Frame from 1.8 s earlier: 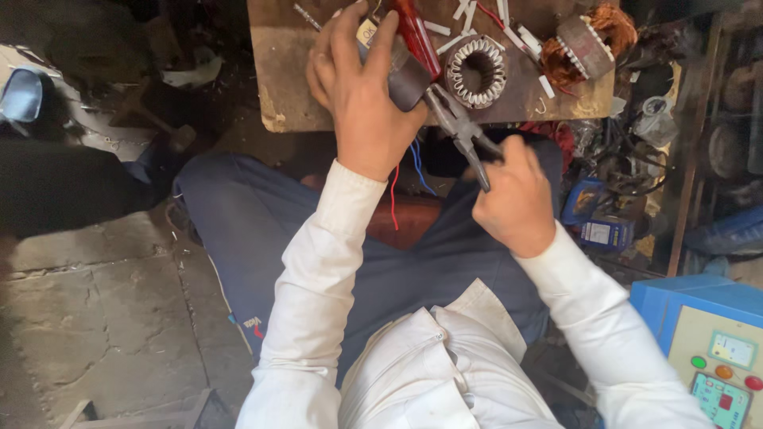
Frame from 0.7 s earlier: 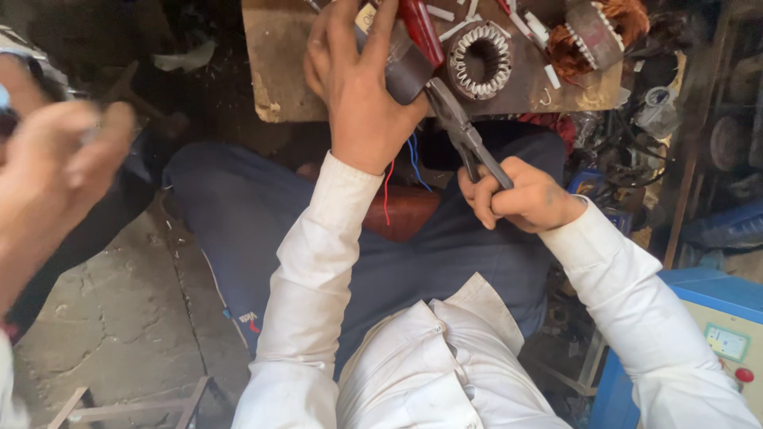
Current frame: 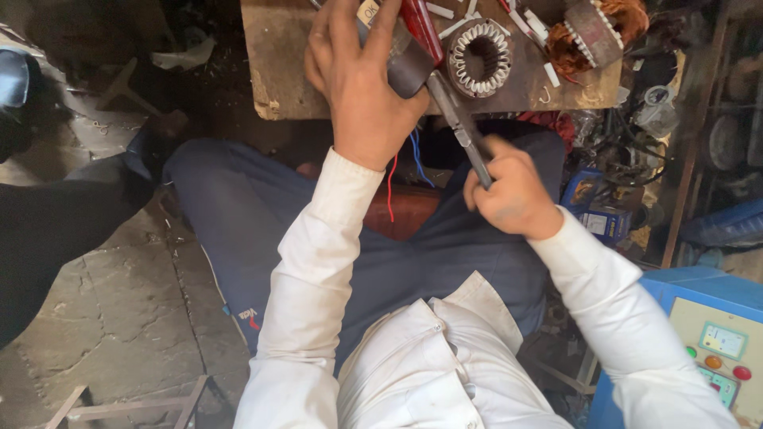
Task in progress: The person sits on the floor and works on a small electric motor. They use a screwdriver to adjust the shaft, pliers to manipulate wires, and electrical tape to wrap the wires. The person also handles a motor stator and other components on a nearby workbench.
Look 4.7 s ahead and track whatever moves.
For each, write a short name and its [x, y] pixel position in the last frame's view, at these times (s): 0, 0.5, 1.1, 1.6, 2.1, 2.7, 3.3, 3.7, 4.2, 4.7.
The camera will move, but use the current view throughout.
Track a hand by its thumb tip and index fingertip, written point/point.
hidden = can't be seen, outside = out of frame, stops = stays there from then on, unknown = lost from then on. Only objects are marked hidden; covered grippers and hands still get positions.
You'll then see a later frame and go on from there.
dark cylindrical electric motor with red and blue wires: [393, 57] [392, 56] [393, 54] [391, 61] [383, 77] [385, 77] [383, 79] [380, 76] [386, 78] [390, 63]
steel pliers with dark handles: [460, 126] [461, 121] [464, 120] [462, 122] [471, 133] [476, 133] [472, 134] [471, 136] [471, 135] [469, 130]
left hand: [429, 83]/outside [433, 90]/[394, 0] [430, 89]/[398, 7] [420, 104]/[382, 4] [318, 9]/outside [294, 11]/outside [310, 18]/outside outside [302, 6]/outside [395, 18]/outside
right hand: [481, 193]/[476, 202] [474, 168]/[482, 157] [476, 174]/[486, 169] [470, 176]/[474, 173] [473, 176]/[471, 170] [475, 172]/[468, 165] [473, 172]/[467, 162] [473, 171]/[471, 162] [473, 171]/[468, 162] [471, 178]/[467, 162]

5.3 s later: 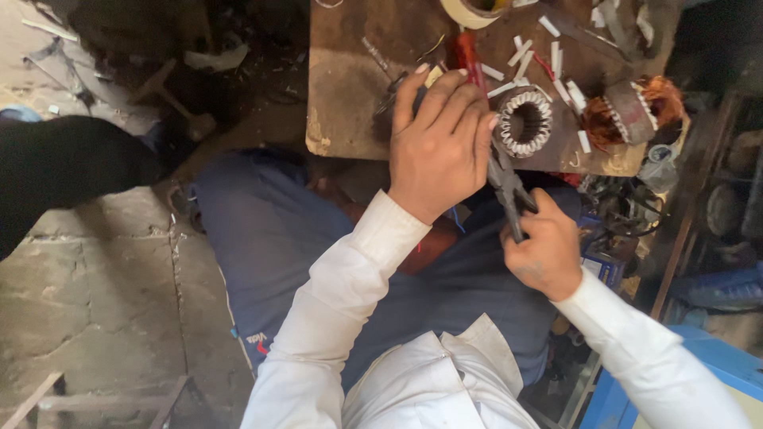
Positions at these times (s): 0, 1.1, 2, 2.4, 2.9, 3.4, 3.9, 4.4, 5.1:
dark cylindrical electric motor with red and blue wires: [439, 101] [457, 114] [454, 98] [404, 67] [439, 87] [434, 66] [457, 73] [438, 100] [495, 98]
steel pliers with dark handles: [507, 187] [523, 344] [522, 325] [493, 324] [494, 313] [496, 310] [499, 349] stops
left hand: [495, 109]/[486, 100] [512, 121]/[478, 105] [521, 89]/[487, 48] [357, 16]/outside [414, 9]/[369, 37] [512, 102]/[507, 65] [531, 114]/[523, 76] [524, 125]/[512, 85] [526, 124]/[530, 29]
right hand: [508, 229]/[510, 227] [520, 361]/[533, 356] [514, 347]/[527, 349] [493, 345]/[505, 344] [491, 336]/[505, 336] [495, 342]/[507, 330] [470, 253]/[472, 234] [427, 234]/[437, 220] [534, 266]/[536, 263]

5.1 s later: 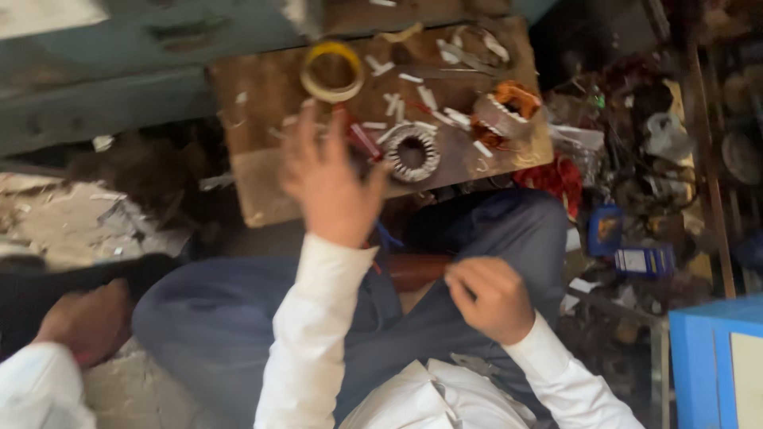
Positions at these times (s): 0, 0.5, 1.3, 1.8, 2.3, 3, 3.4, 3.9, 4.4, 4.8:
dark cylindrical electric motor with red and blue wires: [346, 167] [342, 147] [342, 153] [340, 159] [333, 158] [326, 173] [328, 172] [329, 173] [333, 165] [335, 169]
stator with copper windings: [504, 116] [509, 107] [403, 78] [410, 77] stops
long thin metal bolt: hidden hidden [474, 104] [474, 104] [474, 104] [474, 104] [475, 103] [491, 200] [475, 200] [485, 202]
left hand: [388, 171]/[338, 118] [380, 152]/[319, 104] [371, 154]/[330, 119] [320, 145]/[295, 119] [271, 122]/[265, 101] [259, 137]/[273, 131] [272, 135]/[279, 130] [275, 133]/[278, 124] [352, 148]/[322, 151] [325, 151]/[329, 123]
right hand: [454, 277]/[453, 274] [478, 118]/[526, 78] [388, 101]/[419, 30] [489, 132]/[491, 120] [492, 122]/[494, 116] [505, 116]/[496, 109] [517, 117]/[507, 108] [499, 212]/[499, 202] [481, 210]/[487, 196] [486, 213]/[509, 180]

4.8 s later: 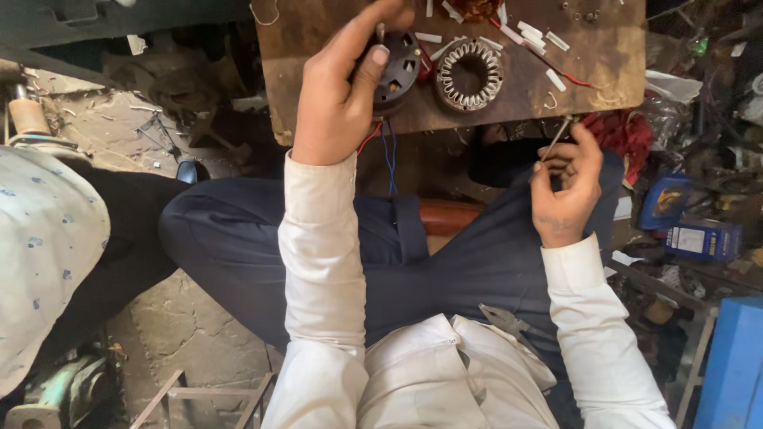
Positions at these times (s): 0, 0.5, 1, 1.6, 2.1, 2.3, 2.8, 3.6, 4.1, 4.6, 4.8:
dark cylindrical electric motor with red and blue wires: [386, 72] [378, 61] [375, 68] [375, 47] [378, 41] [373, 39] [383, 46] [390, 40] [383, 41] [380, 35] [377, 33]
long thin metal bolt: [554, 141] [520, 149] outside outside outside outside hidden hidden hidden hidden hidden
left hand: [378, 47]/[389, 7] [395, 48]/[358, 26] [377, 47]/[386, 33] [383, 43]/[384, 20] [385, 39]/[389, 13] [382, 36]/[391, 13] [383, 29]/[396, 12] [383, 16]/outside [398, 31]/[368, 23] [371, 4]/[382, 11] [378, 12]/[381, 11]
right hand: [538, 163]/[578, 127] [506, 160]/[572, 111] [431, 59]/[469, 0] [418, 60]/[451, 0] [393, 47]/[392, 9] [390, 42]/[387, 0] [395, 56]/[380, 20] [447, 81]/[448, 52] outside outside outside

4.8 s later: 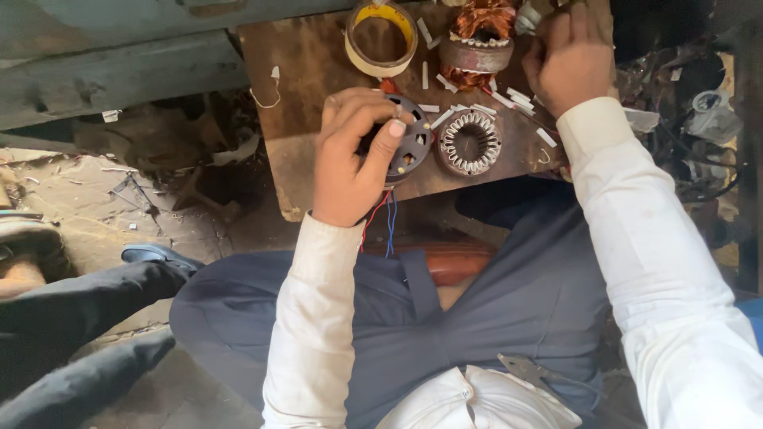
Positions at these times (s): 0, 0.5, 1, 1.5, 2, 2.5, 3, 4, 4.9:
dark cylindrical electric motor with red and blue wires: [396, 139] [396, 133] [396, 142] [384, 140] [384, 125] [380, 125] [387, 152] [480, 359] [474, 347]
long thin metal bolt: hidden hidden [469, 171] [445, 130] [421, 87] [420, 135] [537, 272] [620, 309] [542, 326]
left hand: [398, 123]/[398, 117] [403, 117]/[397, 108] [389, 130]/[388, 91] [378, 123]/[378, 85] [402, 168]/[345, 77] [423, 150]/[335, 84] [376, 167]/[312, 101] [426, 403]/[471, 330] [431, 392]/[465, 317]
right hand: [543, 47]/[556, 29] [621, 70]/[625, 73] [428, 195]/[430, 163] [399, 144]/[398, 131] [403, 141]/[413, 128] [419, 169]/[404, 141] [508, 273]/[481, 268] [595, 331]/[706, 233] [538, 323]/[546, 306]

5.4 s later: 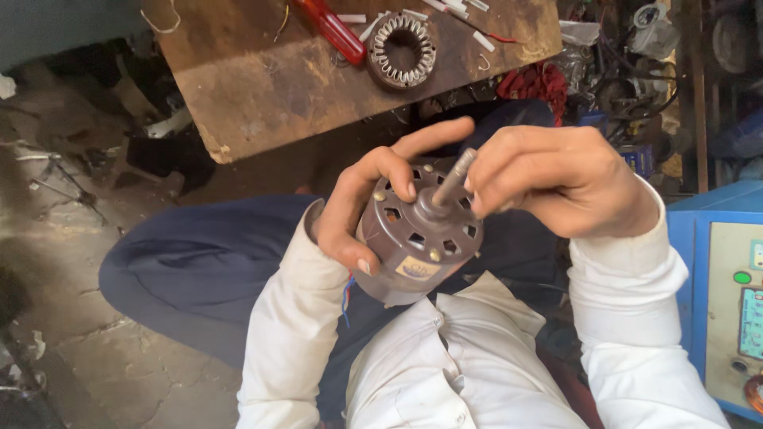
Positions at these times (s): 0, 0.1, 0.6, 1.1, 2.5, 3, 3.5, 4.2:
dark cylindrical electric motor with red and blue wires: [417, 232] [416, 221] [431, 195] [406, 169] [297, 84] [297, 81] [290, 85] [295, 93]
left hand: [371, 266]/[405, 195] [388, 258]/[401, 189] [436, 254]/[415, 163] [412, 201]/[373, 111] [296, 66]/[248, 41] [311, 78]/[247, 39] [299, 73]/[247, 37] [297, 65]/[248, 43]
right hand: [493, 203]/[490, 206] [493, 178]/[489, 175] [459, 140]/[453, 167] [468, 117]/[429, 125] [420, 109]/[422, 101] unknown

